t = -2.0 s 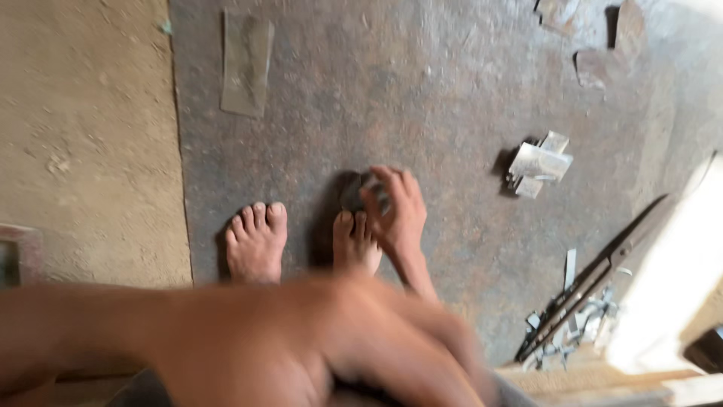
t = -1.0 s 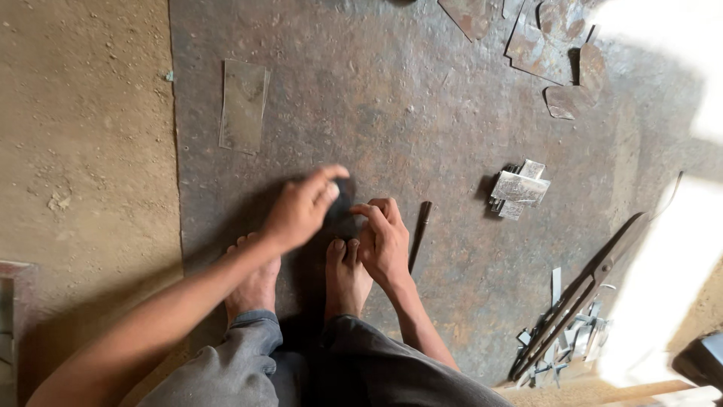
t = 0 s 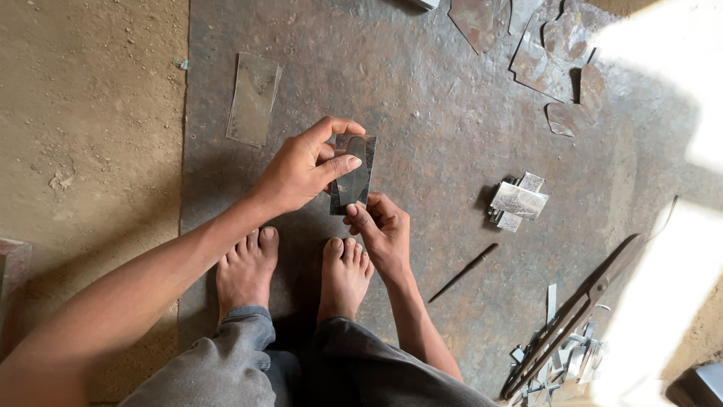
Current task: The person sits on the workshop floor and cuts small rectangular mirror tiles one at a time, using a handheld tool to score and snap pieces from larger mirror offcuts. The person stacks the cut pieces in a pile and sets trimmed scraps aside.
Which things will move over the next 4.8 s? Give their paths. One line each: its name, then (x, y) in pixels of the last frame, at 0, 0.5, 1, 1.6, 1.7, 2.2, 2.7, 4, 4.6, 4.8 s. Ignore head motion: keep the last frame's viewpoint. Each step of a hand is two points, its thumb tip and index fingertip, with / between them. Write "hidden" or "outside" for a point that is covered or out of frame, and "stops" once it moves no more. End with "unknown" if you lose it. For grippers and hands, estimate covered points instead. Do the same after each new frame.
dark metal scribing tool: (463, 272) (463, 272) (474, 281) (386, 204) (384, 192) (362, 197) (383, 172) (380, 282) (338, 211) (366, 193)
small tapered metal template: (354, 175) (344, 180) (344, 219) (343, 221) (346, 216) (346, 227) (347, 236) (341, 223) (336, 222) (346, 211)
small rectangular mirror tile: (354, 175) (345, 177) (344, 215) (343, 216) (345, 214) (337, 232) (346, 231) (342, 218) (338, 222) (348, 213)
left hand: (355, 162)/(357, 132) (352, 175)/(355, 151) (342, 211)/(349, 191) (354, 267)/(348, 247) (357, 264)/(353, 241) (329, 250)/(337, 245) (345, 273)/(347, 259) (307, 249)/(313, 235) (312, 247)/(317, 221) (315, 220)/(307, 188)
right hand: (352, 207)/(351, 201) (430, 231)/(427, 228) (464, 285)/(470, 303) (363, 219)/(362, 215) (356, 215)/(355, 208) (345, 219)/(346, 212) (365, 203)/(361, 203) (356, 256)/(364, 256) (344, 203)/(338, 193) (372, 195)/(363, 190)

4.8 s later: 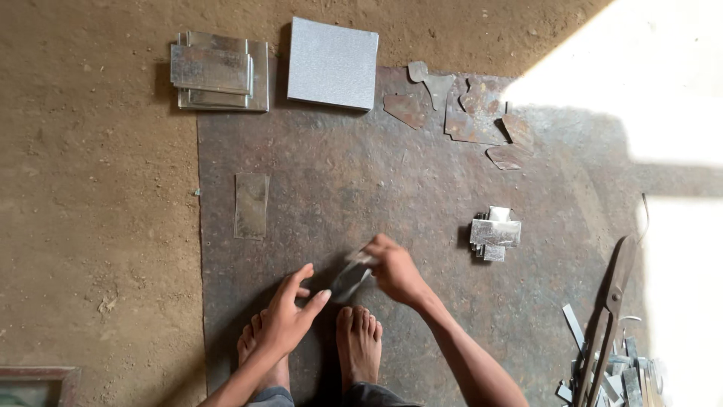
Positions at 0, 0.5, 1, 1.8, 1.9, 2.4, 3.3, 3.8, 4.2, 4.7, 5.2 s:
dark metal scribing tool: (361, 259) (443, 298) (379, 269) (403, 266) (410, 276) (393, 345) (377, 320) (366, 304) stops
small tapered metal template: (350, 280) (353, 294) (350, 294) (355, 297) (355, 296) (349, 288) stops
small rectangular mirror tile: (350, 280) (350, 291) (345, 284) (351, 287) (352, 287) (348, 281) (325, 235) (327, 225) (325, 218) (321, 227) (320, 210)
small rectangular mirror tile: (251, 206) (251, 206) (251, 206) (251, 206) (251, 206) (251, 206) (251, 206) (245, 190) (337, 214) (331, 223) (329, 208)
small rectangular mirror tile: hidden hidden hidden hidden hidden hidden hidden (254, 211) (254, 211) (247, 201) (341, 211)
left hand: (324, 295)/(312, 269) (348, 285)/(342, 278) (348, 340)/(352, 316) (344, 343)/(348, 315) (343, 344)/(347, 316) (339, 307)/(346, 295) (307, 209)/(307, 201) (249, 177)/(233, 156) unknown
right hand: (370, 261)/(362, 259) (445, 273)/(416, 281) (361, 287)/(356, 281) (379, 278)/(380, 273) (380, 282)/(383, 276) (373, 326)/(377, 323) (339, 231)/(333, 221) (339, 221)/(334, 220) (342, 218)/(341, 210) (337, 224)/(335, 217) (345, 213)/(344, 207)

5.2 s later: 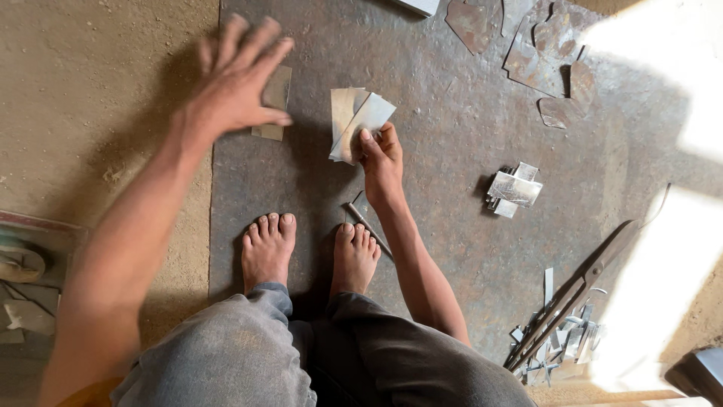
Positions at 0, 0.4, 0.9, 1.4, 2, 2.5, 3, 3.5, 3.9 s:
dark metal scribing tool: (368, 230) (368, 230) (368, 230) (368, 230) (368, 230) (368, 230) (368, 230) (363, 213) (380, 237)
small tapered metal template: (357, 208) (357, 208) (357, 208) (357, 208) (357, 208) (357, 208) (349, 207) (25, 249) hidden
small rectangular mirror tile: (346, 122) (342, 127) (351, 135) (348, 147) (359, 138) (461, 179) (514, 196) (523, 193) (523, 193)
small rectangular mirror tile: (272, 103) (289, 112) hidden hidden hidden hidden hidden hidden hidden
left hand: (292, 132)/(294, 40) (294, 89)/(279, 67) (362, 139)/(353, 82) (351, 153)/(345, 88) (326, 127)/(331, 112) (348, 186)/(355, 167) (352, 203)/(350, 190) (118, 235)/(99, 232) (70, 149)/(54, 134)
right hand: (366, 130)/(365, 124) (363, 136)/(362, 128) (337, 166)/(355, 123) (345, 193)/(357, 175) (391, 157)/(391, 151) (455, 209)/(456, 205) (501, 222)/(500, 219) (371, 205)/(380, 192) (378, 189)/(384, 188)

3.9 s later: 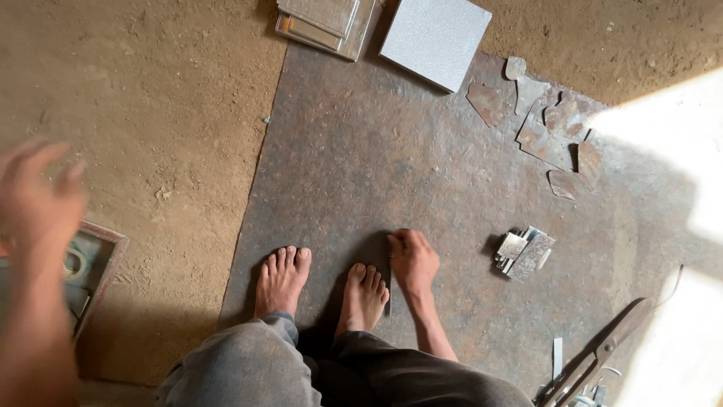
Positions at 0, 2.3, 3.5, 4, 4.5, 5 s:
dark metal scribing tool: (389, 280) hidden (395, 298) (395, 298) (395, 298) (407, 276)
curved rusty metal template: hidden hidden (363, 213) (367, 210) (367, 241) (367, 259)
wide rectangular mirror tile: hidden hidden (368, 210) (370, 209) (368, 239) (365, 258)
left hand: (133, 167)/(124, 153) (346, 136)/(357, 127) (345, 224)/(352, 198) (345, 223)/(352, 201) (348, 248)/(350, 231) (358, 281)/(360, 261)

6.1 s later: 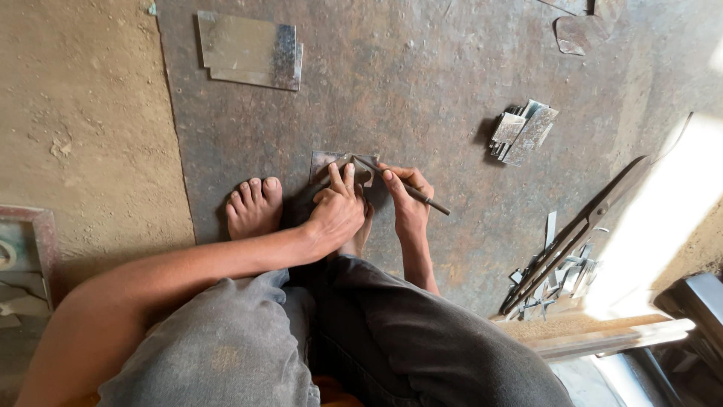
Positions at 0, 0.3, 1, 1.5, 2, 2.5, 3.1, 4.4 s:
dark metal scribing tool: (401, 185) (393, 189) (387, 230) (383, 168) (343, 154) (321, 164) (338, 163) (389, 223)
wide rectangular mirror tile: (345, 170) (343, 170) (342, 169) (360, 168) (358, 172) (366, 172) (363, 178) (340, 137)
left hand: (351, 204)/(347, 180) (355, 207)/(350, 182) (346, 203)/(352, 178) (367, 211)/(358, 201) (359, 205)/(355, 195) (362, 213)/(358, 201) (358, 220)/(352, 211) (311, 143)/(310, 126)
right hand: (387, 173)/(387, 171) (371, 174)/(382, 172) (375, 207)/(382, 210) (352, 184)/(350, 171) (339, 173)/(338, 166) (333, 176)/(334, 172) (335, 174)/(337, 173) (381, 180)/(373, 159)

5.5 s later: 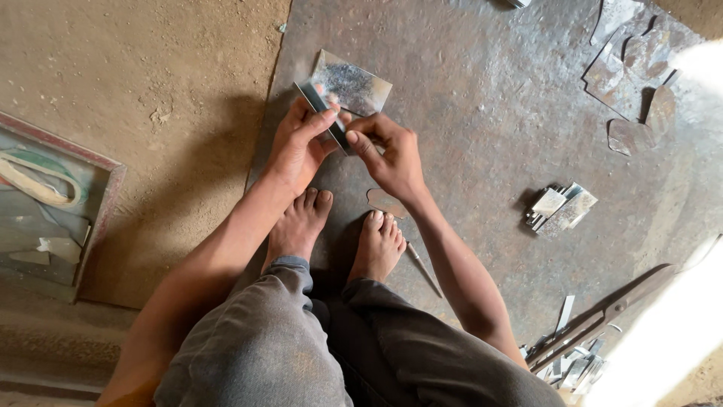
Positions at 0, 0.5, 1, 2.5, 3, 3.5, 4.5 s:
curved rusty metal template: (386, 202) (386, 202) (386, 202) (387, 198) (377, 204) (391, 205) (415, 119)
wide rectangular mirror tile: (323, 116) (332, 126) (409, 158) (563, 212) stops
thin stack of wide mirror tiles: (321, 114) (329, 124) (412, 156) hidden hidden hidden hidden
wide rectangular mirror tile: (351, 84) (351, 84) (351, 84) (362, 39) (383, 95) (395, 198) (419, 116)
left hand: (330, 117)/(324, 95) (338, 133)/(322, 78) (380, 157)/(386, 131) (330, 69)/outside (348, 90)/(341, 86) (364, 188)/(361, 172) (388, 108)/(388, 97)
right hand: (355, 134)/(359, 130) (344, 169)/(349, 144) (434, 175)/(438, 172) (395, 207)/(406, 194) (400, 210)/(398, 199) (413, 205)/(419, 199) (444, 135)/(446, 123)

